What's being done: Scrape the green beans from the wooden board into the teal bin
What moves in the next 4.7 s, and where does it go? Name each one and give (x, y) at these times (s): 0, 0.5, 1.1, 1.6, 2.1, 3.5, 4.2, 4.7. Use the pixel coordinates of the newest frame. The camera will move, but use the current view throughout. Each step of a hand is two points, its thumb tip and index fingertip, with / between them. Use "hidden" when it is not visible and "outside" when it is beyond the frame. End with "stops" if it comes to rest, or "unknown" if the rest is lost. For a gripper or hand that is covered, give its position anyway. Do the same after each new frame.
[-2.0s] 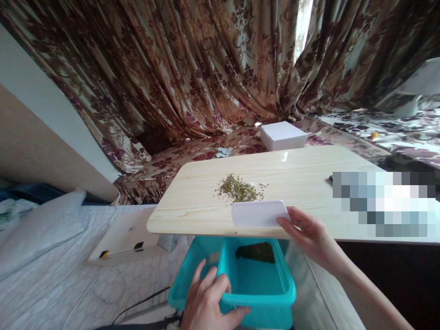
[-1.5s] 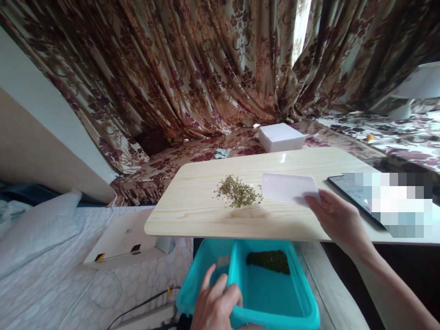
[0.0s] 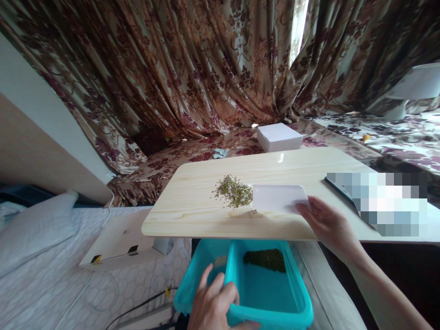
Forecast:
white plastic scraper: (280, 198) (280, 196) (280, 198) (281, 201) (275, 201) (278, 213) (270, 209) (278, 230)
teal two-compartment bin: (244, 282) (244, 279) (245, 279) (245, 278) (244, 279) (239, 280) (238, 273) (240, 273)
left hand: (244, 316)/(231, 307) (245, 299)/(231, 306) (236, 289)/(231, 305) (250, 299)/(232, 306) (249, 306)/(232, 306) (243, 313)/(229, 304) (223, 289)/(226, 299) (240, 295)/(230, 301)
right hand: (295, 204)/(294, 204) (296, 205)/(295, 203) (295, 206)/(295, 205) (297, 212)/(297, 209) (290, 208)/(290, 207) (296, 221)/(296, 218) (286, 218)/(285, 217) (299, 242)/(297, 235)

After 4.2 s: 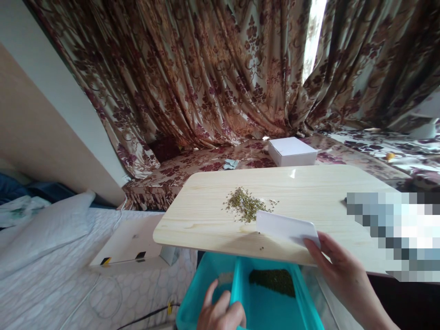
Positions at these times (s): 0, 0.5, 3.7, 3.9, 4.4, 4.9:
white plastic scraper: (286, 228) (295, 253) (297, 224) (293, 227) (297, 227) (293, 231)
teal two-compartment bin: (249, 296) (251, 296) (268, 301) (242, 297) (264, 304) (305, 312)
left hand: (233, 313)/(236, 325) (251, 323)/(241, 328) (248, 322)/outside (231, 319)/outside outside outside
right hand: (304, 240)/(302, 239) (320, 269)/(317, 261) (315, 240)/(314, 239) (311, 240)/(309, 237) (317, 243)/(313, 239) (311, 246)/(315, 253)

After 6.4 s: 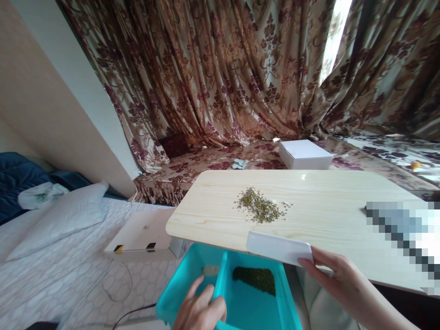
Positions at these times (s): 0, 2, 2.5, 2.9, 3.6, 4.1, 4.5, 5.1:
white plastic scraper: (278, 247) (317, 225) (305, 222) (311, 229) (302, 220) (299, 221) (300, 222) (308, 227)
teal two-compartment bin: (229, 289) hidden hidden hidden (254, 301) (252, 303) stops
right hand: (300, 258)/(301, 266) (339, 242)/(329, 236) (327, 235)/(321, 234) (334, 246)/(328, 244) (321, 235)/(317, 235) (318, 235)/(315, 237) (320, 236)/(317, 239) (329, 242)/(322, 242)

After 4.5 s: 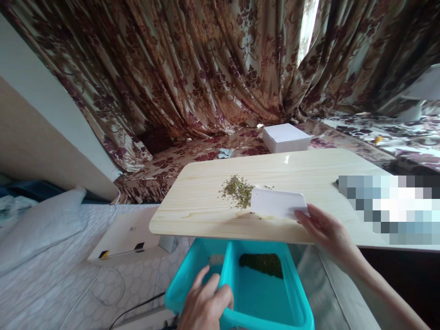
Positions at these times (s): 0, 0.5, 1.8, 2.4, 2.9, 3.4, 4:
white plastic scraper: (278, 203) (285, 206) (274, 221) (287, 224) (292, 196) (285, 197) (281, 198)
teal two-compartment bin: (238, 283) (238, 284) (233, 283) (234, 283) (258, 284) (250, 284) (245, 285)
left hand: (242, 312)/(226, 311) (245, 328)/(226, 311) (235, 327)/(221, 307) (236, 327)/(222, 306) (251, 308)/(243, 313) (260, 317)/(236, 311) (250, 310)/(232, 310)
right hand: (296, 212)/(294, 215) (302, 218)/(298, 218) (291, 229)/(287, 232) (307, 237)/(297, 228) (309, 207)/(306, 207) (303, 206)/(297, 206) (297, 207)/(295, 208)

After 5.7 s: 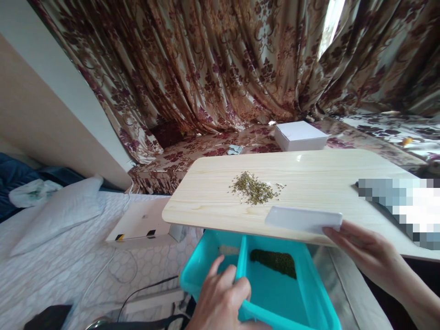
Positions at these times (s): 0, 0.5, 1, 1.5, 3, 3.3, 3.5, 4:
white plastic scraper: (303, 219) (294, 197) (287, 203) (283, 207) (278, 199) (278, 200) (282, 201) (285, 224)
teal two-compartment bin: (256, 280) (288, 283) (287, 284) (287, 284) (287, 284) (287, 284) (277, 283) (231, 280)
left hand: (268, 325)/(245, 301) (286, 304)/(276, 309) (280, 304)/(274, 311) (284, 303)/(272, 310) (278, 307)/(275, 311) (282, 304)/(274, 311) (276, 308)/(261, 311) (231, 326)/(216, 305)
right hand: (323, 233)/(315, 227) (312, 207)/(306, 207) (306, 213)/(302, 217) (301, 215)/(297, 218) (295, 207)/(291, 210) (295, 208)/(295, 214) (299, 210)/(297, 215) (305, 227)/(303, 233)

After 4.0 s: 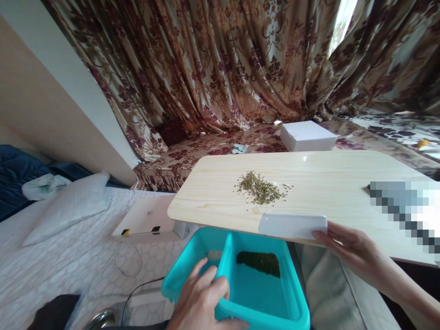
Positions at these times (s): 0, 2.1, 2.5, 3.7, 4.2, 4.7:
white plastic scraper: (293, 225) (287, 205) (282, 206) (298, 193) (294, 200) (295, 206)
teal two-compartment bin: (236, 279) (296, 284) (295, 285) (251, 275) (248, 275) (248, 276)
left hand: (237, 325)/(222, 304) (287, 312)/(283, 306) (290, 319)/(280, 307) (260, 307)/(241, 296) (251, 317)/(236, 295) (249, 317)/(236, 296)
right hand: (314, 229)/(312, 235) (306, 217)/(302, 222) (299, 218)/(296, 222) (318, 204)/(312, 205) (315, 208)/(309, 209) (317, 213)/(313, 218)

